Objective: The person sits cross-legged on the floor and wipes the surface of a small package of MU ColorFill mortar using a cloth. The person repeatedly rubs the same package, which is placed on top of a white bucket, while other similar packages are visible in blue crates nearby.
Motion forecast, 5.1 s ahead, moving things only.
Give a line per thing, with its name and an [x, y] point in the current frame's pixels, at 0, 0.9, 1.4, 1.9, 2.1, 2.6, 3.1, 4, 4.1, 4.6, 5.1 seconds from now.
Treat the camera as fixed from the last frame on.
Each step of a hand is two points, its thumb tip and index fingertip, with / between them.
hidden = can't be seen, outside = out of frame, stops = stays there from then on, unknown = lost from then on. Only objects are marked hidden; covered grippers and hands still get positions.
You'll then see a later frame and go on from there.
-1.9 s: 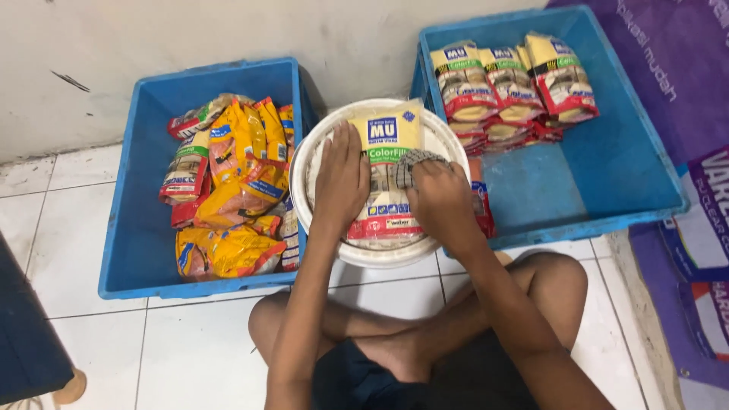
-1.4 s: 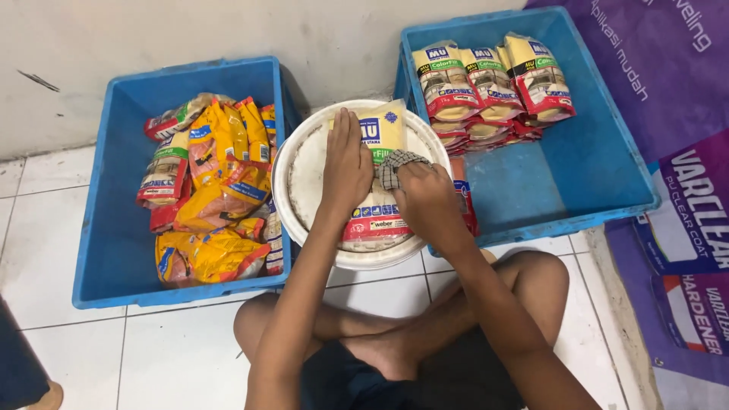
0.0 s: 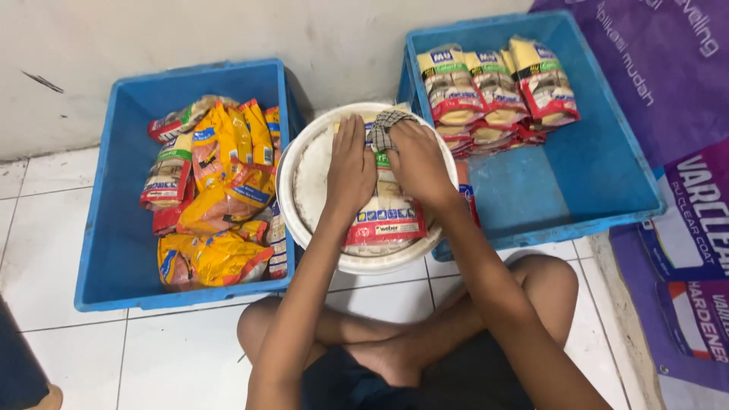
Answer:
gray checkered cloth: [386, 128] [388, 134] [399, 179] [393, 143] [395, 189] [397, 191] [396, 161] [396, 163] [394, 145] [396, 171] [396, 157]
right hand: [391, 152]/[390, 147] [395, 155]/[398, 149] [399, 194]/[398, 181] [401, 166]/[402, 163] [409, 206]/[405, 207] [403, 206]/[402, 196] [406, 181]/[407, 181] [405, 182]/[404, 183] [402, 166]/[403, 166] [404, 191]/[405, 194] [401, 176]/[400, 177]

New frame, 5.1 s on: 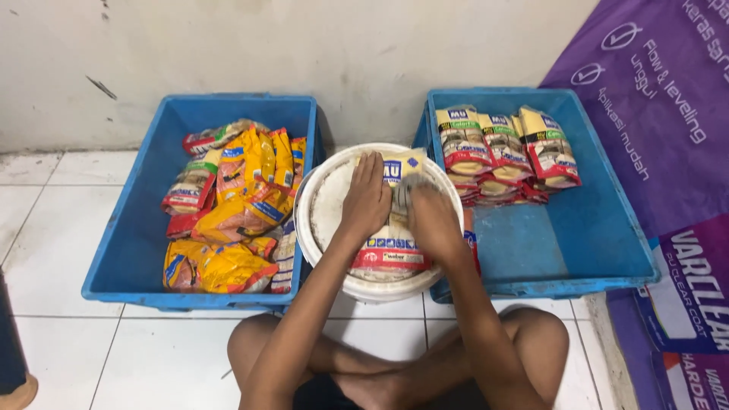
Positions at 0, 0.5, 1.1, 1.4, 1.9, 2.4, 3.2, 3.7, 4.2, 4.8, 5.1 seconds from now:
gray checkered cloth: [409, 191] [411, 196] [409, 205] [410, 194] [409, 227] [410, 201] [414, 199] [411, 205] [407, 212] [408, 177] [409, 211]
right hand: [412, 209]/[411, 210] [411, 218]/[411, 215] [410, 220]/[406, 219] [407, 213]/[409, 207] [408, 246]/[408, 247] [407, 219]/[409, 215] [414, 220]/[417, 217] [409, 226]/[408, 220] [408, 227]/[407, 215] [410, 199]/[411, 195] [406, 227]/[410, 226]

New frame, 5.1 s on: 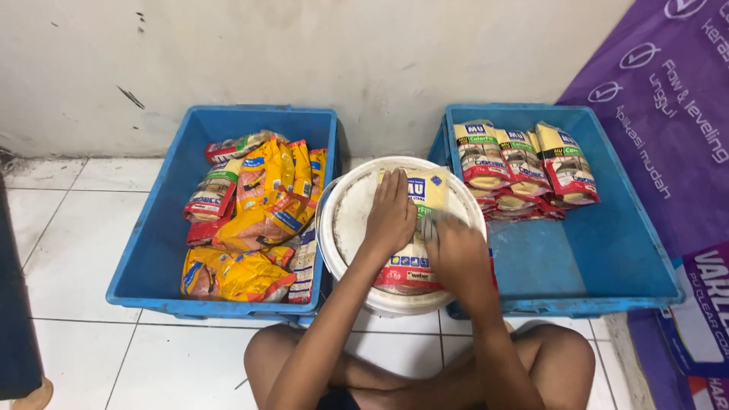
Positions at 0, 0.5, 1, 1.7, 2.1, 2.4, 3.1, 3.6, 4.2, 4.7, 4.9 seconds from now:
gray checkered cloth: [434, 224] [431, 226] [428, 222] [434, 196] [438, 242] [433, 232] [434, 232] [437, 206] [428, 263] [440, 226] [439, 255]
right hand: [431, 240]/[435, 239] [431, 236]/[439, 231] [427, 234]/[438, 231] [434, 209]/[442, 205] [443, 253]/[445, 242] [438, 242]/[437, 227] [437, 244]/[438, 234] [443, 222]/[439, 200] [441, 283]/[426, 275] [447, 245]/[441, 233] [447, 278]/[438, 266]

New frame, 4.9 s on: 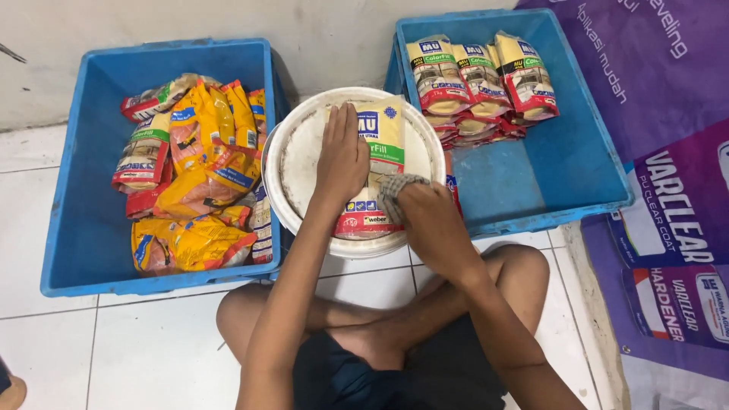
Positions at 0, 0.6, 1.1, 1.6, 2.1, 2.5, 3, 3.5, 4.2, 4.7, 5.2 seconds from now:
gray checkered cloth: [398, 192] [400, 182] [405, 180] [386, 182] [383, 184] [400, 181] [398, 145] [390, 118] [400, 176] [399, 183] [348, 225]
right hand: [408, 214]/[397, 203] [409, 194]/[405, 201] [405, 196]/[397, 183] [398, 202]/[388, 187] [392, 205]/[384, 192] [405, 193]/[403, 186] [407, 171]/[402, 159] [400, 144]/[391, 126] [401, 189]/[400, 194] [400, 197]/[400, 192] [347, 232]/[345, 240]

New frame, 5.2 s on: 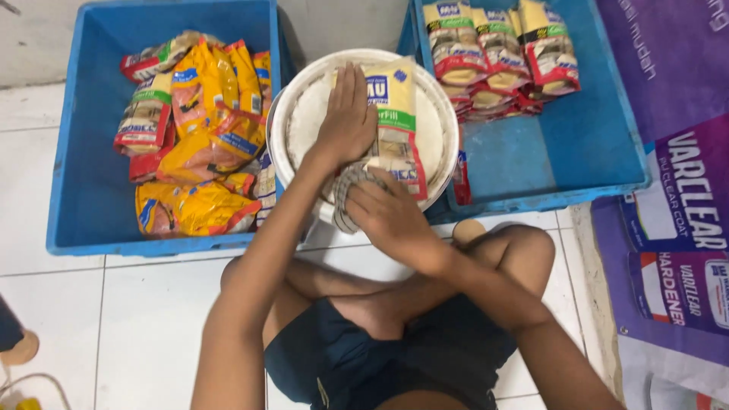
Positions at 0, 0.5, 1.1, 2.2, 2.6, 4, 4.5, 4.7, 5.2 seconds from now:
gray checkered cloth: [355, 192] [337, 207] [359, 187] [334, 193] [334, 191] [344, 169] [351, 169] [346, 166] [345, 105]
left hand: [375, 102]/[359, 66] [381, 92]/[358, 65] [379, 87]/[358, 62] [378, 93]/[358, 65] [379, 121]/[365, 70] [367, 83]/[355, 63] [373, 90]/[356, 65] [350, 85]/[347, 64] [416, 207]/[396, 169]
right hand: [354, 199]/[351, 207] [343, 219]/[342, 221] [379, 209]/[375, 205] [338, 206]/[341, 189] [346, 206]/[348, 185] [359, 185]/[354, 165] [352, 192]/[358, 181] [359, 176]/[350, 158] [351, 113]/[341, 94]

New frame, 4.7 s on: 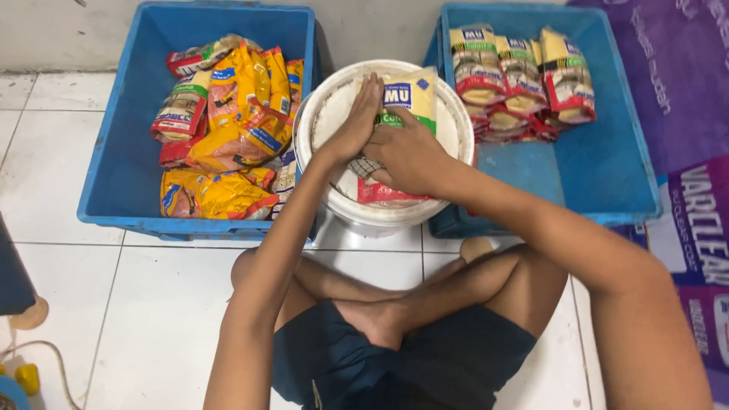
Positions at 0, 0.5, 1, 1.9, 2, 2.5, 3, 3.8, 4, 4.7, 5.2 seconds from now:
gray checkered cloth: [364, 165] [369, 110] [368, 98] [362, 104] [366, 90] [430, 91] [415, 85] [387, 83] [393, 71] [412, 77] [420, 94]
left hand: [377, 88]/[375, 72] [428, 202]/[411, 168] [435, 198]/[408, 172] [431, 206]/[411, 168] [430, 203]/[410, 168] [433, 200]/[414, 173] [378, 100]/[379, 89] [376, 93]/[389, 56] [388, 80]/[388, 55] [382, 87]/[390, 71] [387, 90]/[396, 77]
right hand: [375, 175]/[369, 158] [374, 116]/[366, 99] [371, 108]/[369, 92] [353, 111]/[368, 104] [364, 89]/[375, 89] [430, 114]/[434, 103] [418, 100]/[418, 85] [389, 92]/[388, 87] [391, 107]/[385, 97] [422, 98]/[416, 86] [428, 115]/[415, 100]

